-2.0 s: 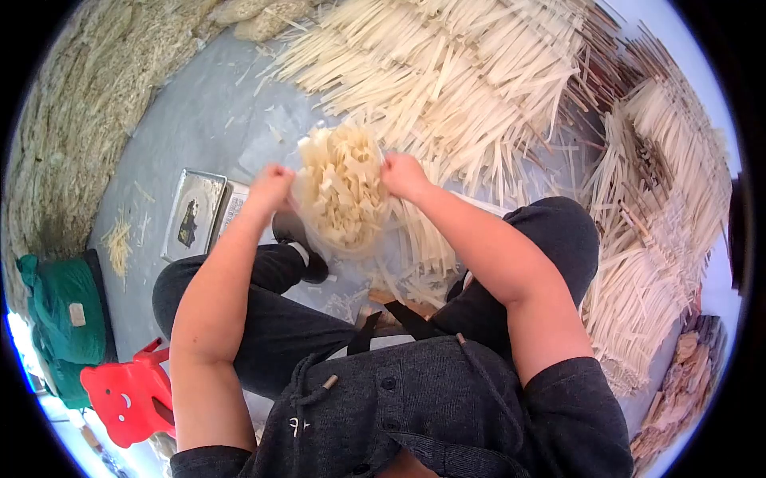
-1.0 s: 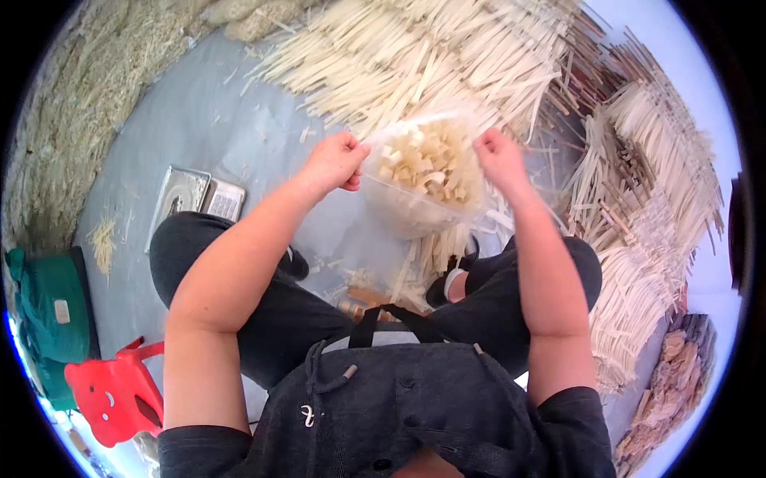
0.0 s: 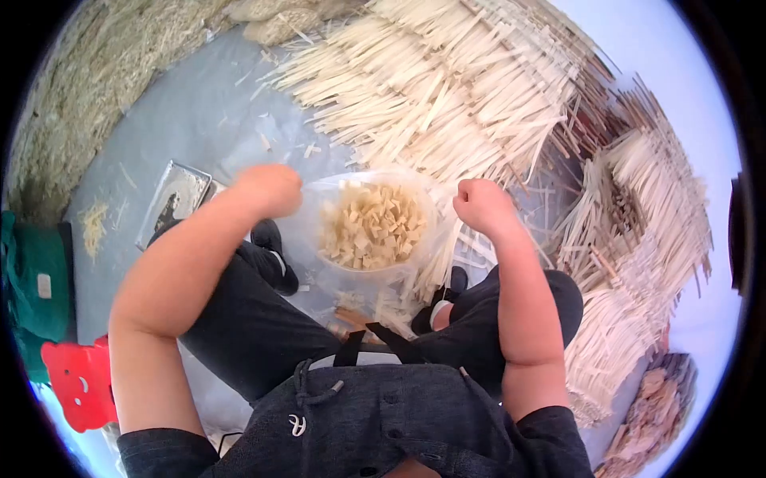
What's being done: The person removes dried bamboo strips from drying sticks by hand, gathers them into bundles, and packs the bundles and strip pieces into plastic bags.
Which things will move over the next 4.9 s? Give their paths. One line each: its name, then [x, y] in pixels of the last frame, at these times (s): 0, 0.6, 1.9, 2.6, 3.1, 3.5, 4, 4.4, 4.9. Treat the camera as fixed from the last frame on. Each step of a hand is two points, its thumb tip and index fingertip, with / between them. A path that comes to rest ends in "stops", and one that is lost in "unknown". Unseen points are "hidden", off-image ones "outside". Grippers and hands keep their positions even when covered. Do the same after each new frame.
clear zip bag of bamboo strips: [371, 225] [363, 226] [384, 205] [380, 211] [374, 204] [383, 210] [383, 205] [388, 200] [390, 206]
left hand: [294, 193]/[283, 195] [321, 161]/[315, 161] [330, 172]/[316, 194] [336, 188]/[321, 213] [328, 168]/[319, 197] [339, 196]/[320, 221] [340, 195]/[325, 217] [342, 192]/[328, 214] [351, 175]/[334, 200]
right hand: [461, 197]/[469, 199] [340, 184]/[339, 167] [330, 216]/[331, 190] [426, 179]/[436, 196] [413, 175]/[427, 189] [391, 219]/[390, 204] [405, 236]/[405, 235] [410, 237]/[407, 235] [427, 189]/[435, 195]

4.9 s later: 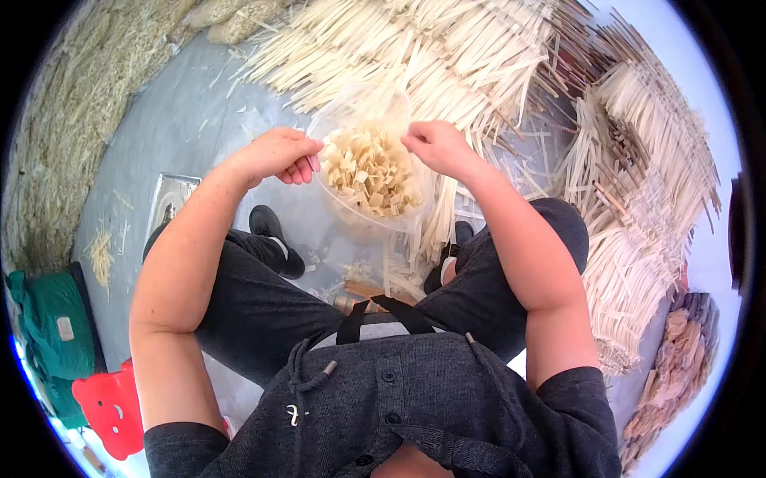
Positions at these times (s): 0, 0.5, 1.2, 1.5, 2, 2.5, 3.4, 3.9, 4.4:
clear zip bag of bamboo strips: [369, 165] [353, 178] [344, 179] [343, 181] [338, 180] [353, 174] [324, 159] stops
left hand: [322, 141]/[310, 170] [328, 147]/[328, 173] [295, 107]/[276, 107] [308, 109]/[303, 108] [227, 141]/[233, 141] [329, 172]/[325, 154] [304, 222]/[305, 217] [313, 208]/[310, 204] [316, 204]/[317, 200]
right hand: [405, 141]/[415, 146] [353, 152]/[360, 150] [390, 191]/[391, 181] [409, 248]/[410, 237] [439, 180]/[443, 177] [422, 162]/[418, 154] [334, 183]/[332, 175] stops

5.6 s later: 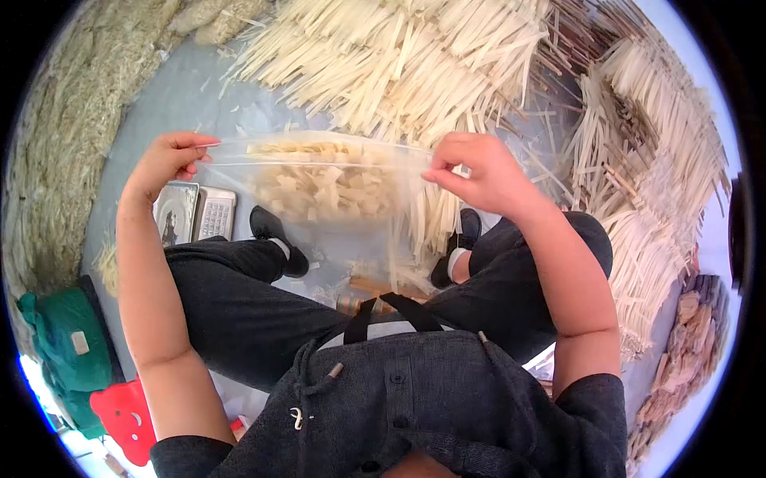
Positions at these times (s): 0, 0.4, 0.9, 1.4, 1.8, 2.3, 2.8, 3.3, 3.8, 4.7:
left hand: [199, 153]/[213, 144] [333, 165]/[343, 149] [371, 172]/[369, 166] [372, 167]/[365, 161] [365, 165]/[351, 159] [367, 166]/[352, 161] [361, 162]/[350, 157] [362, 162]/[371, 138] [391, 152]/[385, 146] [375, 159]/[367, 155]
right hand: [433, 177]/[442, 174] [412, 169]/[415, 164] [407, 166]/[405, 161] [412, 155]/[403, 154] [414, 146]/[410, 147] [410, 145]/[406, 146] [414, 144]/[409, 146] [418, 143]/[412, 137] [416, 149]/[413, 146] [406, 154]/[406, 150]

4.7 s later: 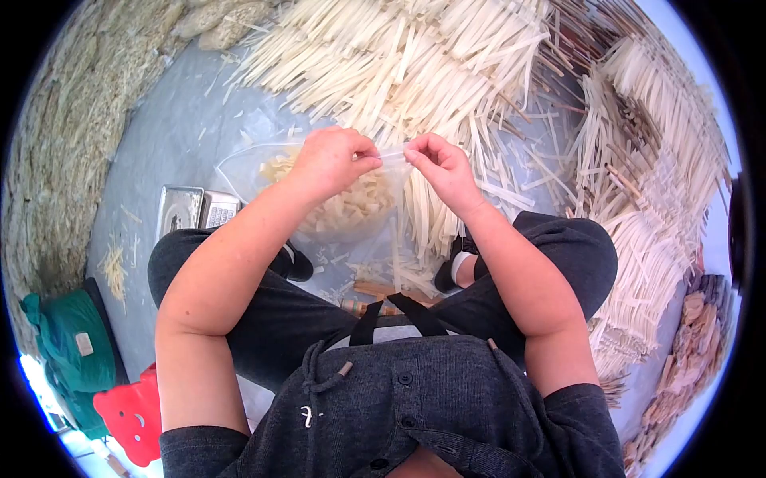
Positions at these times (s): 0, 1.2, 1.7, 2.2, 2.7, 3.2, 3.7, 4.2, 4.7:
left hand: [376, 163]/[368, 159] [372, 166]/[366, 162] [375, 163]/[372, 158] [389, 163]/[390, 158] [338, 165]/[342, 160] [331, 177]/[345, 167] [339, 192]/[344, 185] [345, 184]/[353, 174] [303, 173]/[307, 163]
right hand: [407, 157]/[407, 154] [394, 163]/[397, 158] [407, 159]/[409, 155] [415, 161]/[418, 158] [427, 158]/[430, 154] [383, 172]/[380, 158] [382, 185]/[381, 180] [388, 179]/[390, 174] [392, 173]/[394, 168]

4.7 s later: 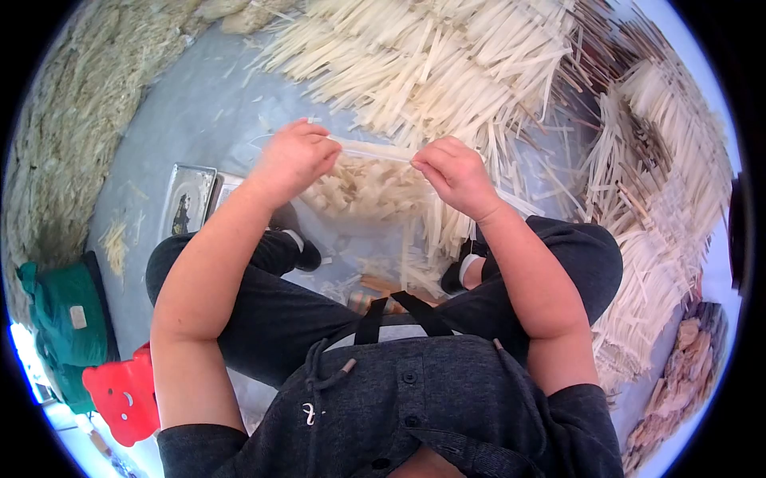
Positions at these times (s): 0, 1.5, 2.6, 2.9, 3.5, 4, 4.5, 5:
left hand: [330, 159]/[335, 149] [286, 165]/[286, 161] [338, 154]/[335, 150] [340, 153]/[338, 150] [367, 159]/[368, 150] [332, 159]/[340, 152] [239, 170]/[243, 163] [272, 167]/[278, 158]
right hand: [420, 167]/[423, 162] [427, 153]/[430, 150] [397, 160]/[401, 158] [465, 160]/[469, 158] [407, 164]/[402, 144] [399, 159]/[402, 155] [398, 155]/[402, 153] [396, 156]/[397, 148]

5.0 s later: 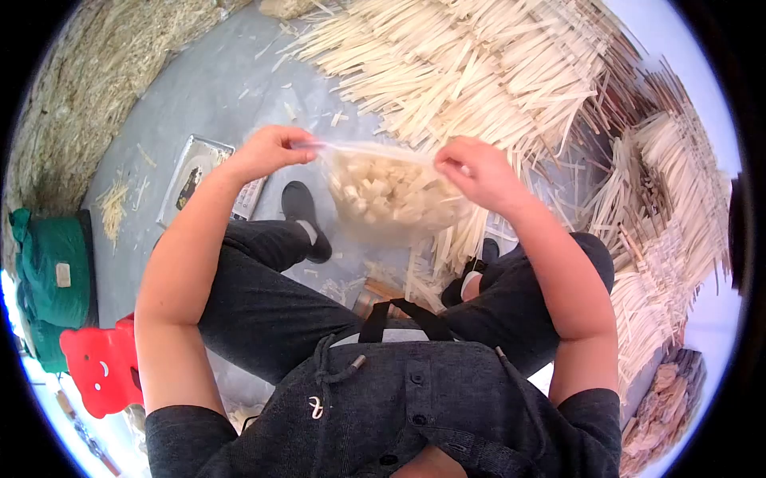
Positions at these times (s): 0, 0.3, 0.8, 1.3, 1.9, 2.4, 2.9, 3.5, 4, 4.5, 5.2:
clear zip bag of bamboo strips: [390, 191] [390, 195] [357, 190] [110, 337] [148, 410] outside outside outside hidden hidden hidden
left hand: [311, 156]/[317, 148] [319, 155]/[324, 147] [327, 208]/[351, 219] [152, 226]/[206, 157] [166, 454]/[159, 432] outside [262, 448]/[260, 442] [217, 443]/[205, 451] [222, 412]/[214, 415] [187, 289]/[185, 271] [494, 141]/[482, 132]
right hand: [443, 170]/[443, 162] [410, 169]/[410, 150] [389, 136]/[392, 136] [224, 460]/[197, 466] [191, 440]/[178, 446] [254, 98]/[243, 89] [361, 83]/[355, 77] [459, 95]/[456, 89] [509, 121]/[504, 113] [588, 204]/[580, 191] [597, 243]/[587, 248]

